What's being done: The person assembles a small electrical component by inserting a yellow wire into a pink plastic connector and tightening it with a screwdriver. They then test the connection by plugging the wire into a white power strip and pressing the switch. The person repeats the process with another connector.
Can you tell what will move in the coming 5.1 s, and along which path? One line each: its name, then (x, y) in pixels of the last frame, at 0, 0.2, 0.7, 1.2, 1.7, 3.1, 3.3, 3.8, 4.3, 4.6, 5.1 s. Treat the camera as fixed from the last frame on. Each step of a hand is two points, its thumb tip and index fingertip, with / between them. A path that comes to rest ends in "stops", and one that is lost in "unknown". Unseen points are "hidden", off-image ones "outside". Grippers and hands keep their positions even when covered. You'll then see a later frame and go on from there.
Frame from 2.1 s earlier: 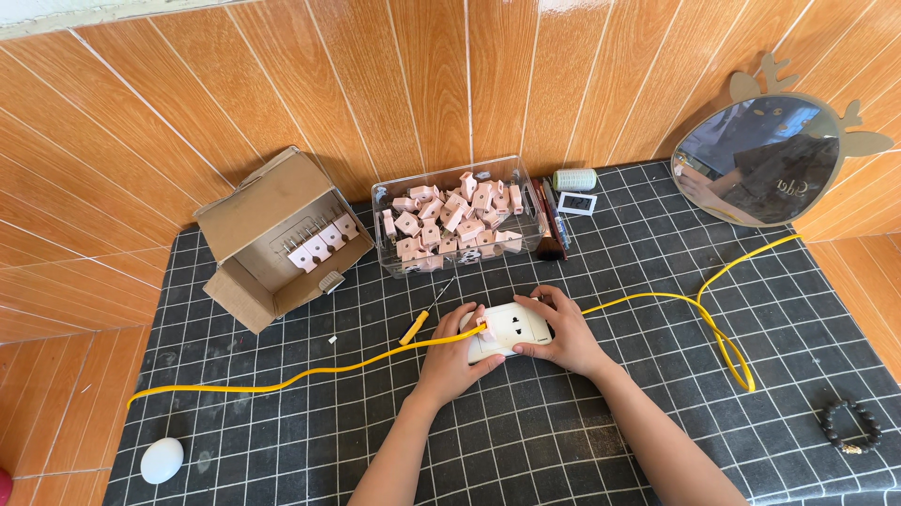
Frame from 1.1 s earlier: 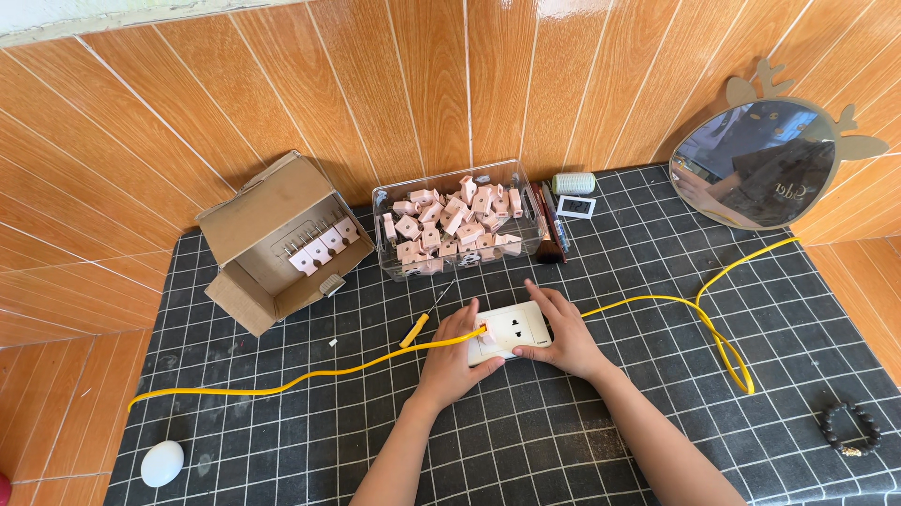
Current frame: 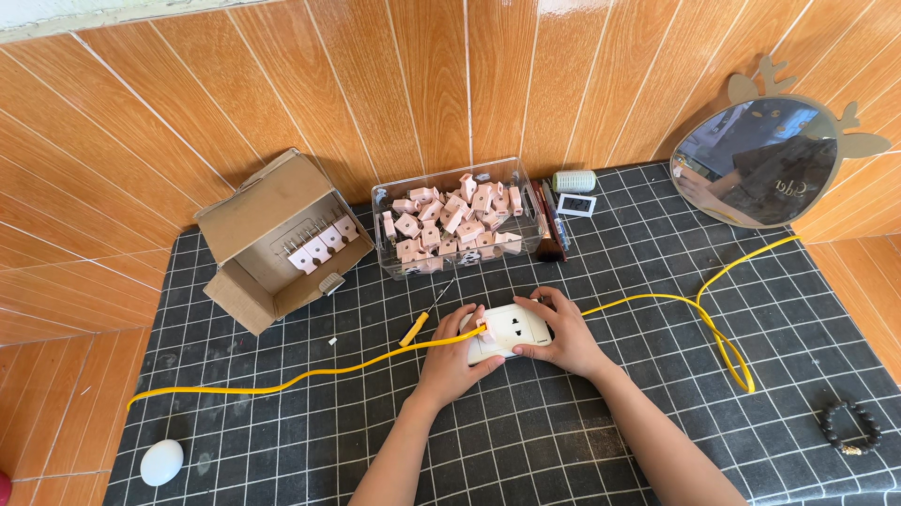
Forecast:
pink plug on yellow wire: (484, 330) (484, 330) (484, 330) (484, 330) (485, 327) (518, 317) (519, 319) (518, 324) stops
right hand: (512, 352)/(517, 299) (512, 351)/(517, 300) (512, 352)/(518, 292) (512, 351)/(517, 295) (497, 351)/(492, 316) (511, 333)/(514, 309) (513, 333)/(515, 310) (514, 337)/(515, 315) (510, 359)/(522, 291) (510, 356)/(514, 304) (510, 357)/(512, 304)

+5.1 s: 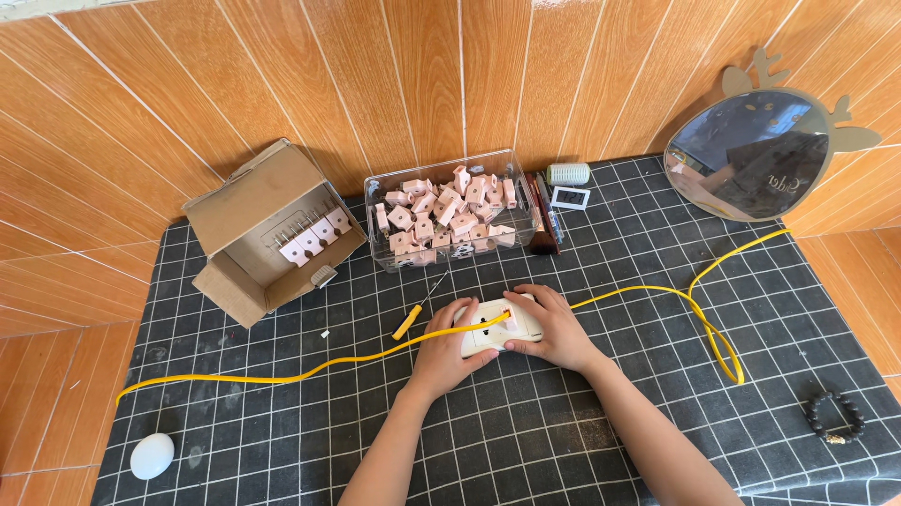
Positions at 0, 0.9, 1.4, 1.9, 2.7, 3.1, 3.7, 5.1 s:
right hand: (503, 349)/(506, 295) (504, 348)/(508, 283) (503, 348)/(506, 294) (504, 348)/(506, 293) (503, 348)/(505, 294) (503, 347)/(505, 295) (505, 349)/(514, 278) (504, 346)/(511, 281)

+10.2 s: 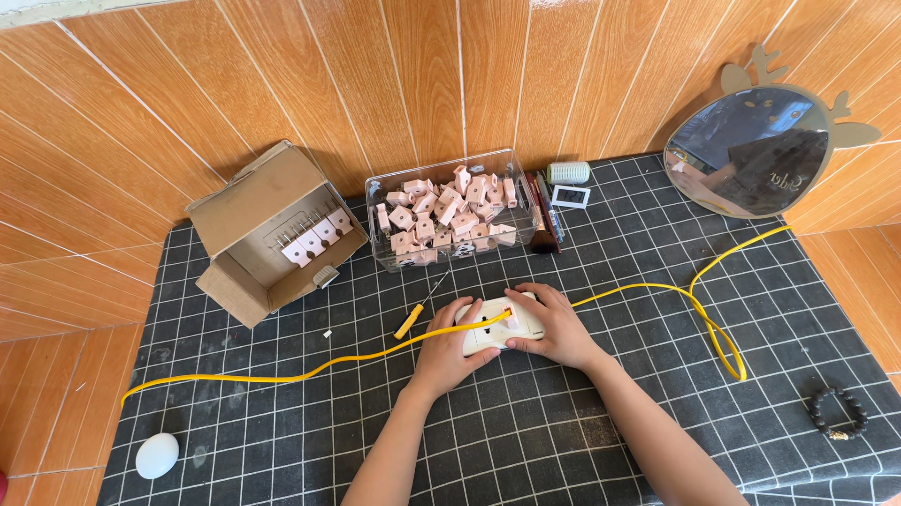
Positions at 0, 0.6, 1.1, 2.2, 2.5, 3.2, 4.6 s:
pink plug on yellow wire: (510, 316) (510, 316) (510, 316) (510, 316) (510, 316) (484, 324) (509, 290)
white power strip: (500, 323) (500, 323) (500, 323) (500, 324) (499, 325) (577, 280) (605, 260)
left hand: (498, 349)/(481, 297) (498, 349)/(480, 296) (499, 349)/(481, 298) (498, 348)/(481, 298) (498, 350)/(480, 295) (476, 328)/(486, 308) (429, 314)/(432, 307)
right hand: (505, 346)/(507, 293) (504, 346)/(507, 292) (505, 345)/(507, 291) (506, 345)/(508, 291) (505, 356)/(507, 296) (574, 306)/(610, 266) (520, 285)/(506, 271)

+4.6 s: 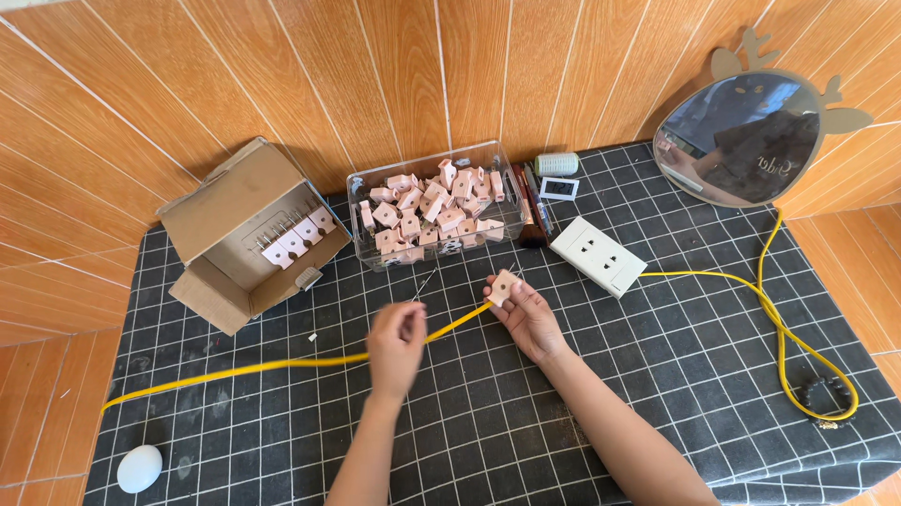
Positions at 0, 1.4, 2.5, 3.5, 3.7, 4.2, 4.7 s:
yellow-handled screwdriver: (414, 299) (457, 322) (442, 316) (449, 319) stops
left hand: (421, 316)/(424, 309) (452, 327)/(454, 318) (433, 319)/(440, 310) (442, 327)/(446, 311) (433, 318)/(447, 323) stops
right hand: (515, 284)/(500, 269) (521, 295)/(503, 272) (499, 306)/(499, 284) stops

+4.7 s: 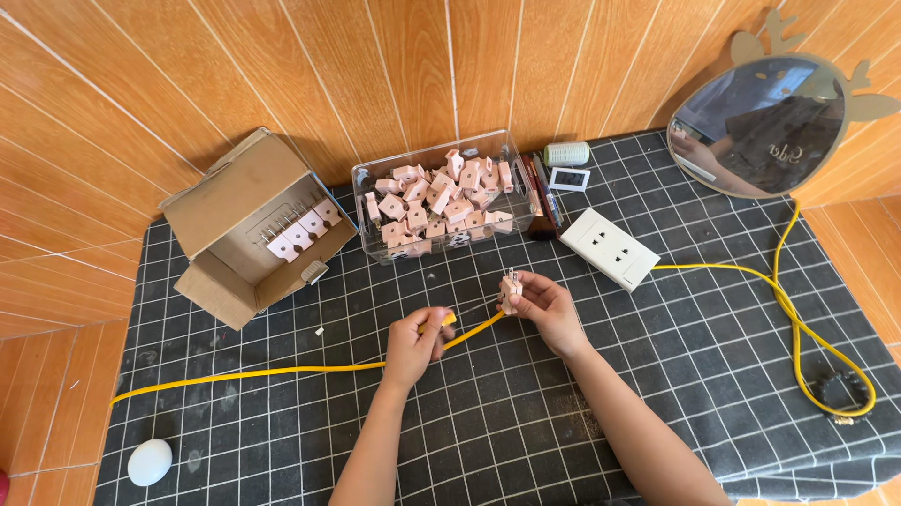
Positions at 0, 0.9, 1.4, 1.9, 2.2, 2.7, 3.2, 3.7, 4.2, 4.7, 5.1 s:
right hand: (508, 297)/(511, 274) (509, 299)/(511, 276) (508, 299)/(510, 276) (506, 299)/(508, 274) (507, 299)/(509, 272) (512, 299)/(512, 277) (517, 287)/(513, 264) (523, 286)/(512, 258) (516, 293)/(510, 262) (513, 295)/(512, 265) (510, 298)/(511, 268)

